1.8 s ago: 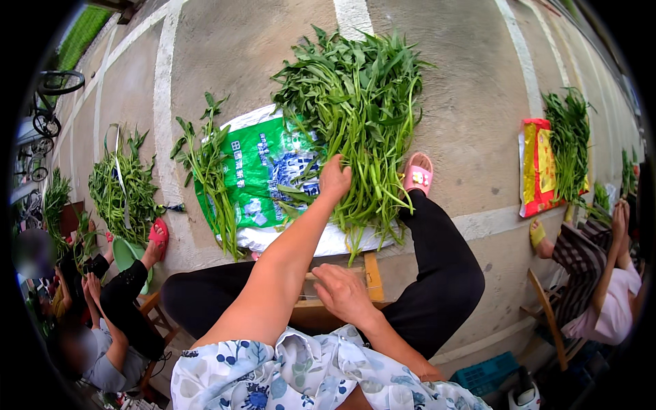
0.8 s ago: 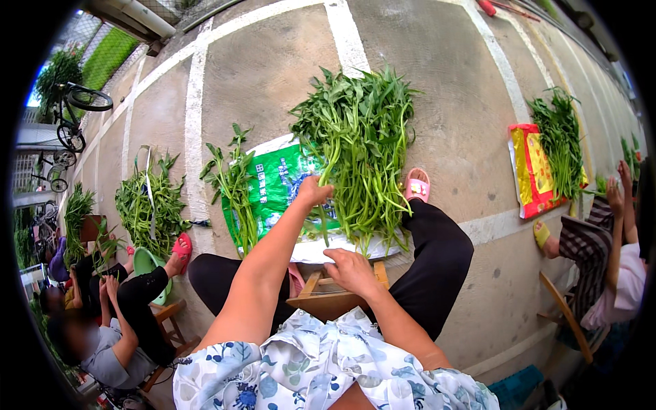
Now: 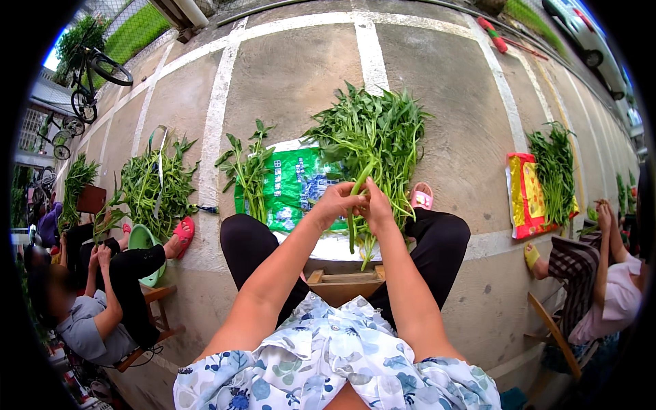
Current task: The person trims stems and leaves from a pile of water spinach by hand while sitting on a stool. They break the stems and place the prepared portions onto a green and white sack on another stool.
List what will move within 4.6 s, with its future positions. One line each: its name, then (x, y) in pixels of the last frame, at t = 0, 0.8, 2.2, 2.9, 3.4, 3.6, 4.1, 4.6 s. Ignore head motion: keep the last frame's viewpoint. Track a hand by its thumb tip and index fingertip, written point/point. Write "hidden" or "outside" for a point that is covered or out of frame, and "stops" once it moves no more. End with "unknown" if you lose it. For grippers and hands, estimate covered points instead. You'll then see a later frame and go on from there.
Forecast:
thick water spinach stalk: (357, 190) (271, 169) (294, 203) (304, 213) (306, 215) (306, 216) (302, 211) (295, 209)
left hand: (362, 193)/(365, 187) (268, 160)/(279, 155) (291, 192)/(300, 186) (310, 210)/(318, 210) (313, 209)/(318, 210) (314, 210)/(320, 211) (308, 205)/(314, 203) (299, 201)/(307, 197)
right hand: (368, 181)/(357, 186) (362, 164)/(361, 155) (323, 248)/(327, 226) (335, 209)/(331, 200) (334, 217)/(331, 209) (335, 218)/(331, 207) (350, 201)/(348, 194) (336, 212)/(337, 200)

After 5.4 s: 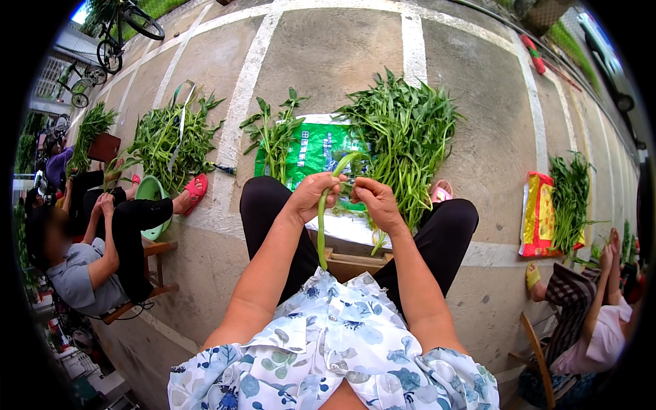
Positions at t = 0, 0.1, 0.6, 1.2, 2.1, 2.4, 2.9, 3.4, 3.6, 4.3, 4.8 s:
thick water spinach stalk: (330, 182) (332, 183) (338, 185) (337, 185) (416, 121) (442, 133) (436, 136) (419, 138) (406, 134) (338, 188) (335, 213)
loose narrow water spinach leaf: hidden hidden hidden hidden hidden hidden hidden (328, 180) (330, 169) (327, 159) (335, 198)
left hand: (337, 180)/(343, 179) (339, 181)/(345, 180) (347, 185)/(352, 183) (344, 183)/(349, 181) (349, 139)/(351, 142) (330, 189)/(340, 177) (327, 203)/(330, 197) (331, 193)/(332, 192) (337, 187)/(340, 184) (336, 180)/(346, 186) (336, 220)/(337, 224)
right hand: (359, 188)/(354, 181) (360, 189)/(357, 181) (380, 182)/(378, 174) (364, 183)/(363, 174) (427, 129)/(418, 125) (448, 141)/(441, 138) (449, 161)/(444, 151) (424, 146)/(415, 141) (409, 143)/(400, 139) (350, 209)/(353, 183) (458, 255)/(458, 250)

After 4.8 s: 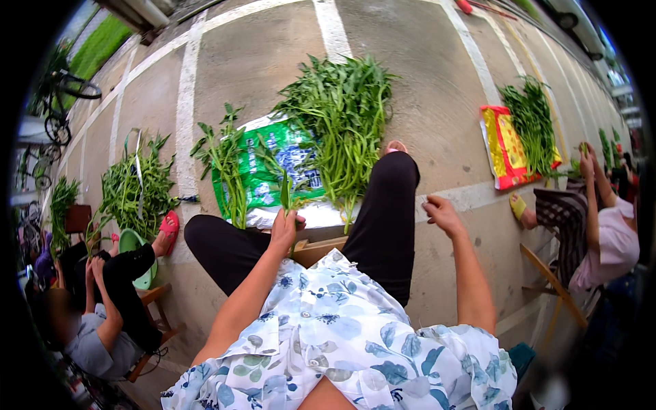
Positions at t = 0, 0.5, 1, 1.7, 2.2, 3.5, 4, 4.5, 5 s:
thick water spinach stalk: (290, 205) (297, 204) (299, 194) (291, 192) (296, 196) (303, 208) (299, 202) (291, 203) (301, 194)
loose narrow water spinach leaf: (285, 191) (293, 203) (297, 199) (291, 199) (298, 202) (303, 215) (299, 210) (290, 209) hidden
left hand: (293, 211)/(296, 214) (298, 219)/(301, 223) (304, 212)/(305, 213) (299, 210)/(301, 214) (303, 215)/(302, 219) (309, 229)/(313, 232) (306, 224)/(310, 227) (300, 221)/(305, 223) (313, 208)/(307, 203)
right hand: (424, 205)/(424, 200) (427, 218)/(429, 212) (443, 172)/(445, 162) (326, 236)/(323, 222) (327, 257)/(337, 251) (367, 264)/(362, 255) (361, 275)/(359, 268) (353, 277)/(350, 270) (297, 191)/(296, 203)

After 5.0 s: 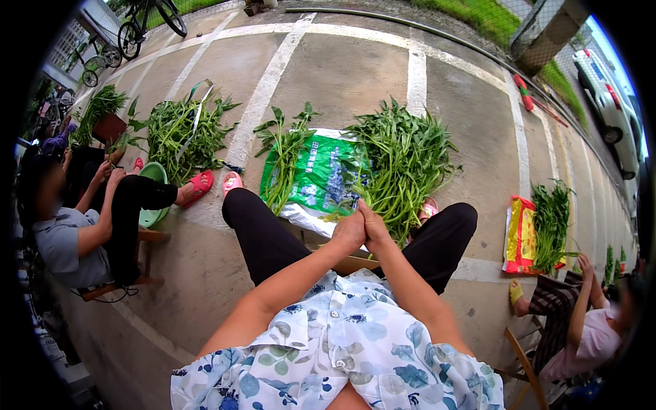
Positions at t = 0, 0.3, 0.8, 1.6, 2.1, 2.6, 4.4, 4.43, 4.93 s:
thick water spinach stalk: (362, 205) (361, 208) (376, 224) (379, 227) (379, 229) (371, 225) (355, 214) (353, 213) (349, 211)
left hand: (366, 221)/(362, 215) (362, 232)/(358, 212) (281, 298)/(284, 285) (281, 296)/(282, 296) (334, 255)/(330, 244) (338, 259)/(323, 260) (362, 222)/(365, 230) (362, 223)/(364, 230) (355, 221)/(360, 227)
right hand: (362, 200)/(354, 211) (362, 199)/(358, 211) (377, 209)/(374, 219) (378, 212)/(376, 222) (379, 212)/(377, 220) (368, 214)/(368, 224) (349, 222)/(360, 215) (348, 222)/(358, 216) (345, 221)/(351, 215)

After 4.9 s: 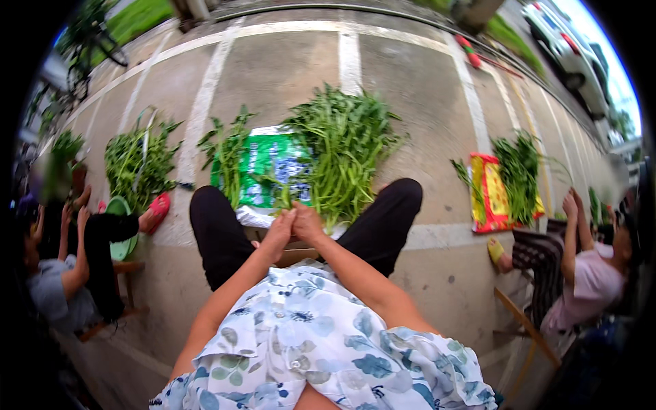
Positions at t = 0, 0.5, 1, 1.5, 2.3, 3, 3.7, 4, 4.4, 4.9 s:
thick water spinach stalk: (287, 201) (288, 195) (278, 173) (276, 178) (281, 176) (289, 176) (274, 176) (271, 174) (270, 181) (267, 181)
left hand: (292, 210)/(300, 215) (293, 204)/(301, 208) (283, 177)/(289, 175) (275, 173)/(280, 170) (284, 174)/(289, 171) (291, 181)/(296, 180) (282, 179)/(284, 179) (280, 179)/(281, 177) (276, 183)/(279, 180) (271, 183)/(275, 181)
right hand: (285, 212)/(292, 204) (288, 208)/(292, 201) (282, 187)/(282, 176) (300, 183)/(301, 180) (297, 177)/(295, 177) (313, 172)/(315, 165) (308, 185)/(305, 178) (312, 178)/(314, 171) (300, 180)/(303, 176) (294, 186)/(294, 182)

